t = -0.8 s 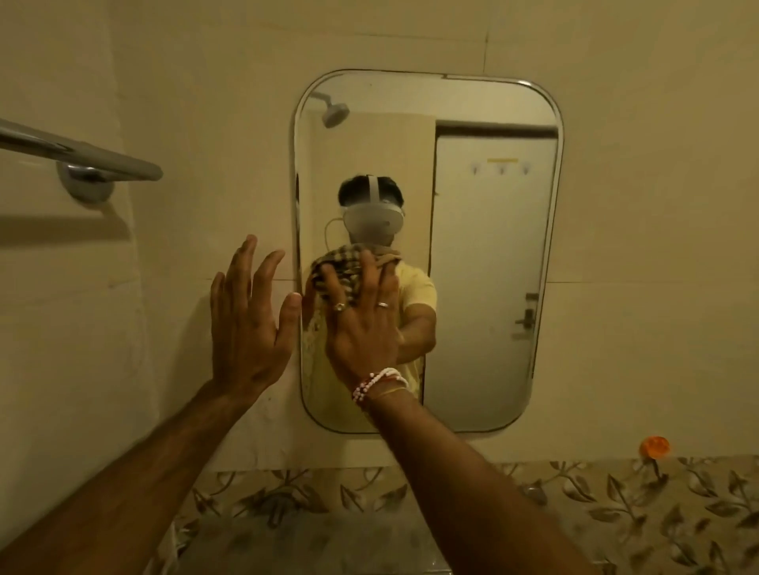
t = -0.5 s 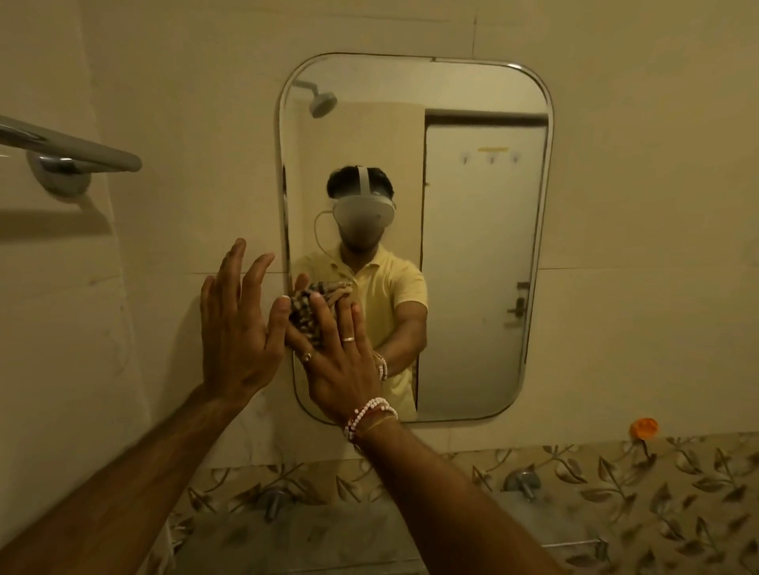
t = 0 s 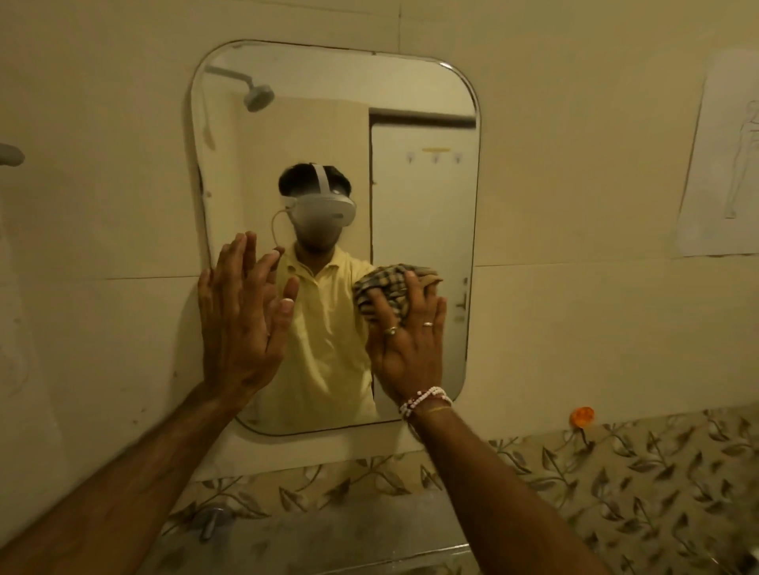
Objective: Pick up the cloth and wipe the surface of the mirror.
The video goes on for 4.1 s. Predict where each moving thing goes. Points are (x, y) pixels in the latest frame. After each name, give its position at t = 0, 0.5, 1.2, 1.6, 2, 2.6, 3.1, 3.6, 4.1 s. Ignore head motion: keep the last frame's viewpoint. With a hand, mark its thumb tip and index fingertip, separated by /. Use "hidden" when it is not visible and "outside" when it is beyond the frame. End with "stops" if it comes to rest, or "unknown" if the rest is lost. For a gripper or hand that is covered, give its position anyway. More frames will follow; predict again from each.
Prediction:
checkered cloth: (393, 292) (416, 345) (249, 373) (298, 413) (391, 397) (467, 378) (568, 422) outside outside
left hand: (283, 295)/(269, 253) (261, 326)/(245, 284) (199, 343)/(184, 301) (268, 345)/(254, 303) (335, 349)/(323, 309) (412, 371)/(398, 328) (527, 418)/(517, 375) outside outside
right hand: (375, 320)/(376, 285) (383, 362)/(397, 330) (246, 417)/(218, 383) (311, 444)/(274, 427) (407, 426)/(379, 404) (482, 411)/(464, 376) (586, 467)/(569, 422) outside outside

